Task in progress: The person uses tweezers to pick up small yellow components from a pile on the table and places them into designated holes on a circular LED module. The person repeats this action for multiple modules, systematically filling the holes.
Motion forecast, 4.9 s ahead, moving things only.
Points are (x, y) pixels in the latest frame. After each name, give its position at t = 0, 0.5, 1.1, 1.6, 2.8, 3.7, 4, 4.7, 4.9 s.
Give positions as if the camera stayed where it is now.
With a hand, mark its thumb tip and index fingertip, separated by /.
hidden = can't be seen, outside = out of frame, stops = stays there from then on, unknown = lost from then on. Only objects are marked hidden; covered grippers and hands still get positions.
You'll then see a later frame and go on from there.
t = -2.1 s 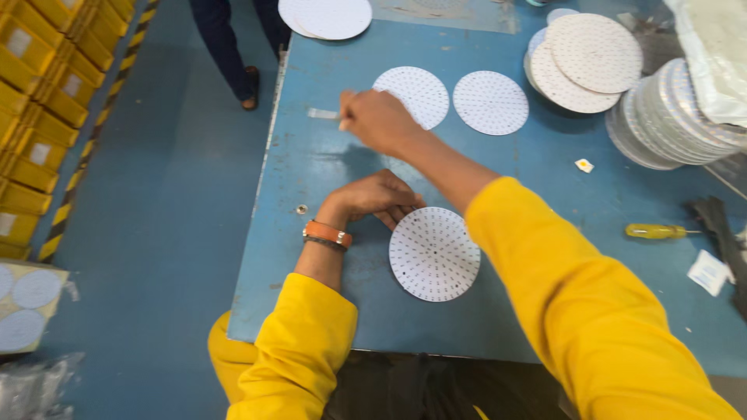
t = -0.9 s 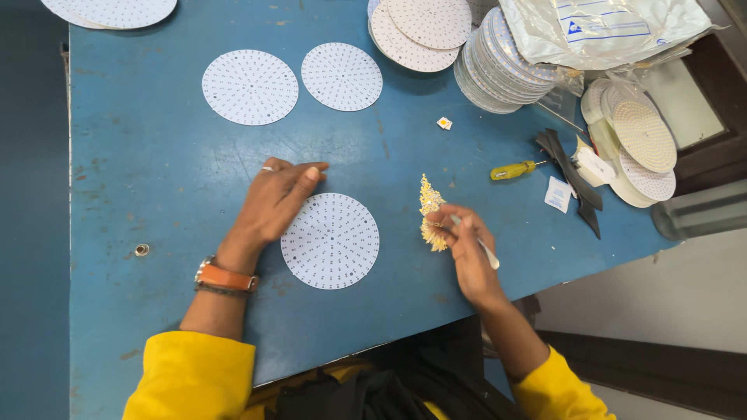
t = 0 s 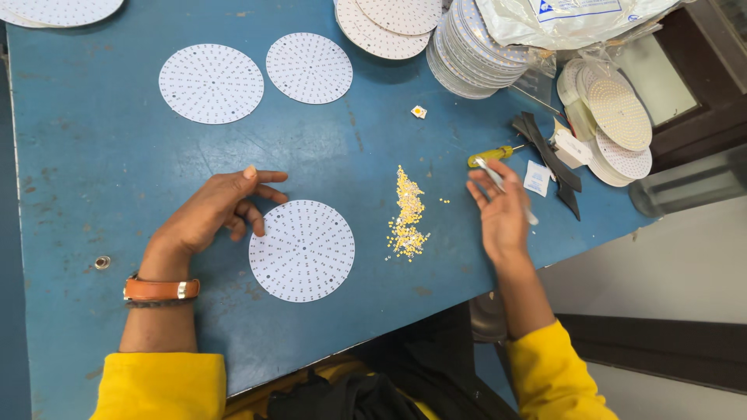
metal tweezers: (507, 191) (478, 253) (435, 292) (424, 268) (420, 265) (398, 293) (403, 291) (360, 284) (338, 272)
round white LED board: (302, 250) (302, 250) (302, 250) (302, 250) (302, 250) (302, 250) (309, 251) (311, 263) (309, 269)
tiny yellow LED chip: hidden hidden hidden hidden hidden (359, 271) (367, 265) (322, 262) (298, 260)
left hand: (255, 166)/(284, 180) (254, 168)/(287, 178) (255, 162)/(288, 177) (254, 159)/(284, 170) (260, 165)/(285, 173) (268, 166)/(290, 176) (269, 167)/(292, 181) (270, 173)/(296, 186) (268, 174)/(291, 187)
right hand: (511, 179)/(489, 165) (468, 239)/(460, 223) (414, 289)/(416, 275) (406, 257)/(413, 245) (401, 258)/(406, 244) (378, 290)/(379, 275) (381, 284)/(385, 270) (338, 279)/(342, 267) (316, 276)/(318, 262)

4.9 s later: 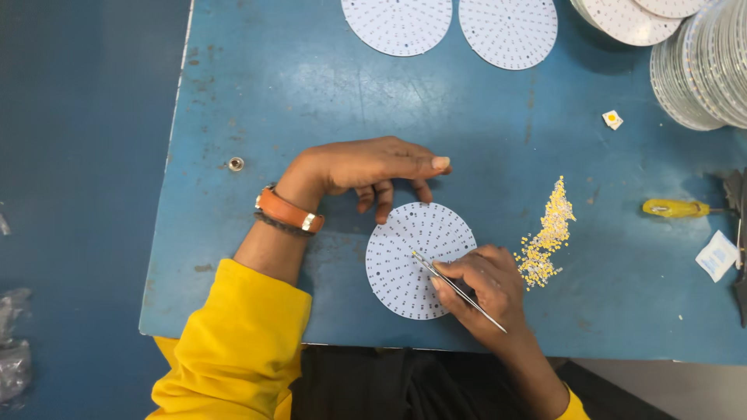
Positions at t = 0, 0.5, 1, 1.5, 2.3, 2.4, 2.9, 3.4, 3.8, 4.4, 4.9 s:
metal tweezers: (460, 292) (462, 287) (488, 307) (511, 280) (513, 286) (513, 285) (567, 348) (561, 352) (554, 317) (468, 323) (462, 300)
tiny yellow LED chip: hidden hidden hidden hidden hidden hidden hidden hidden hidden (423, 277) (416, 256)
left hand: (441, 162)/(436, 169) (449, 165)/(442, 168) (455, 215)/(450, 217) (475, 252)/(455, 250) (469, 253)/(471, 241) (473, 251)/(469, 244) (438, 135)/(414, 179) (443, 131)/(441, 171) (441, 134)/(438, 173) (451, 158)/(440, 191) (451, 161)/(440, 192)
right hand: (433, 283)/(441, 269) (434, 279)/(442, 262) (462, 290)/(482, 282) (538, 280)/(500, 264) (527, 295)/(506, 264) (522, 293)/(503, 262) (559, 353)/(559, 331) (542, 334)/(548, 329) (535, 296)/(545, 293) (448, 314)/(457, 306) (442, 293)/(452, 281)

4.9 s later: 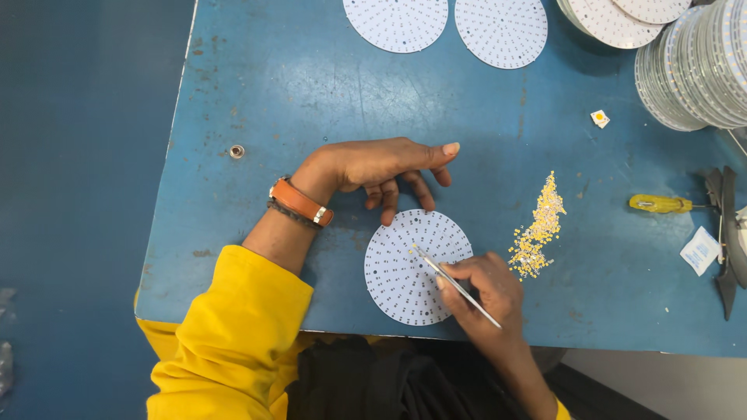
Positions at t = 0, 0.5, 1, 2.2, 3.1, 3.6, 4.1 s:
metal tweezers: (458, 287) (449, 286) (548, 297) (541, 278) (434, 280) (533, 277) (536, 280)
right hand: (438, 280)/(448, 269) (429, 281)/(439, 270) (528, 275)/(534, 275) (526, 265)/(535, 258) (418, 273)/(428, 263) (517, 261)/(524, 257) (522, 261)/(532, 257)

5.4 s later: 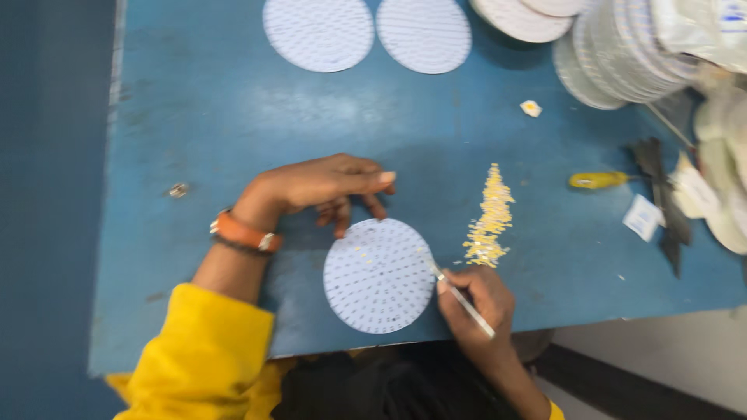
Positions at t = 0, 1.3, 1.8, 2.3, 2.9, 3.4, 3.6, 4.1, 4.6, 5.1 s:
metal tweezers: (461, 299) (500, 281) (497, 274) (378, 285) (387, 285) (499, 297) (501, 297) (494, 289) (422, 324) (429, 318)
right hand: (441, 281)/(450, 276) (487, 268)/(497, 262) (483, 263)/(489, 254) (362, 281)/(370, 271) (371, 282)/(380, 269) (482, 283)/(492, 275) (481, 280)/(491, 272) (477, 277)/(488, 268) (407, 320)/(413, 309) (413, 311)/(419, 299)

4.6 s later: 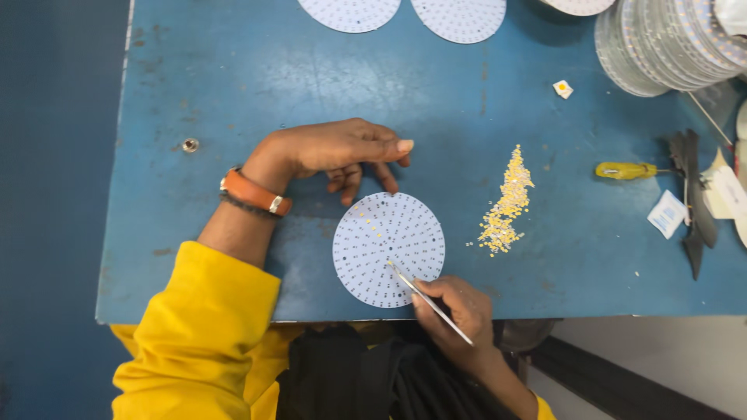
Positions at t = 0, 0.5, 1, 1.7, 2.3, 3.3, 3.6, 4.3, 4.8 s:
metal tweezers: (432, 304) (440, 299) (482, 284) (511, 273) (508, 274) (459, 265) (471, 267) (464, 272) (527, 284)
right hand: (417, 299)/(423, 288) (424, 291)/(431, 279) (466, 276)/(472, 264) (496, 261)/(505, 250) (495, 264)/(502, 252) (447, 272)/(441, 253) (456, 274)/(452, 258) (452, 279)/(451, 263) (510, 277)/(513, 267)

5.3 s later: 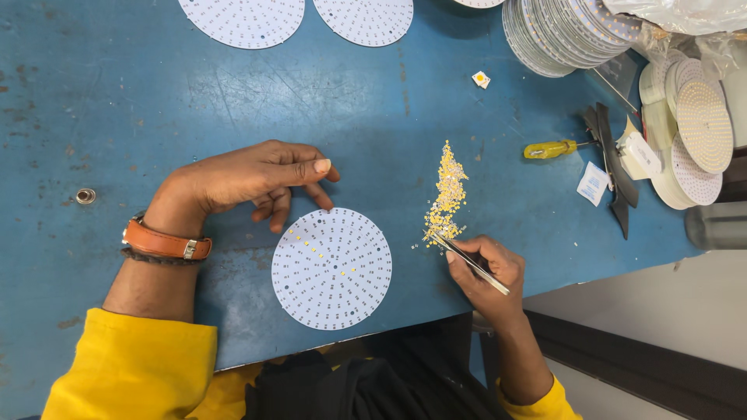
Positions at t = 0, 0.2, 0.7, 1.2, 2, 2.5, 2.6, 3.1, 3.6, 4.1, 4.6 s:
metal tweezers: (469, 264) (468, 265) (464, 261) (462, 257) (415, 289) (461, 289) (460, 287) (440, 291) (441, 289) (443, 297) (422, 310)
tiny yellow LED chip: hidden hidden hidden hidden hidden hidden (394, 262) (394, 262) (394, 262) (391, 272) (369, 288)
right hand: (449, 254)/(456, 245) (449, 254)/(455, 245) (448, 255)/(454, 244) (449, 255)/(453, 242) (401, 297)/(402, 281) (445, 276)/(454, 268) (445, 277)/(451, 269) (421, 290)/(427, 273) (423, 288)/(428, 271) (424, 294)/(428, 281) (403, 309)/(408, 296)

